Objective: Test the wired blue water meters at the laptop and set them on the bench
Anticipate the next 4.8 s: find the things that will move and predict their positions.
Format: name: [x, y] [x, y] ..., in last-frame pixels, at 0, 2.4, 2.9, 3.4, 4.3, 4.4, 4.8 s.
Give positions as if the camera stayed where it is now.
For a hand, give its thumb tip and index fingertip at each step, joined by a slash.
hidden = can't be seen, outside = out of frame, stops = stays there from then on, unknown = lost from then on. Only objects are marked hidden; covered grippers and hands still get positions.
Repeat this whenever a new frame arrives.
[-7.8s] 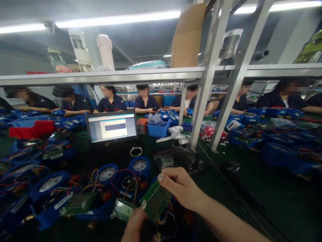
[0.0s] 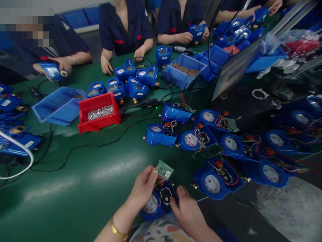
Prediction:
wired blue water meter with display board: [161, 134] [161, 134] [158, 135] [155, 138] [162, 139] stops

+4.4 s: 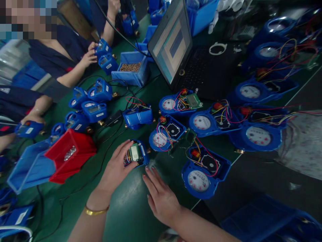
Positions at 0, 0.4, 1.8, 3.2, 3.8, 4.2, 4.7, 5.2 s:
wired blue water meter with display board: [135, 154] [135, 155] [128, 161] stops
wired blue water meter: [204, 173] [204, 173] [193, 214] outside hidden hidden hidden hidden
wired blue water meter: [166, 134] [166, 134] [166, 134] [166, 134] [166, 134] [165, 136] [163, 139] [164, 143]
left hand: [134, 160]/[133, 143] [137, 164]/[131, 142] [196, 185]/[186, 168] outside unknown
right hand: [154, 196]/[143, 177] [183, 214]/[173, 209] [204, 188]/[199, 194] outside/[129, 240] [170, 193]/[167, 190] [173, 131]/[176, 124] [169, 133]/[174, 130] [178, 137]/[178, 132]

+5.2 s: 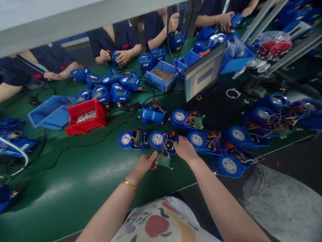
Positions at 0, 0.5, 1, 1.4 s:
wired blue water meter: [163, 142] [164, 143] [156, 172] [71, 185]
left hand: [158, 150]/[156, 163] [157, 146]/[158, 152] [142, 177]/[144, 177] [50, 201]/[52, 202]
right hand: [176, 141]/[177, 138] [176, 145]/[176, 137] [164, 179]/[165, 165] [132, 193]/[133, 183]

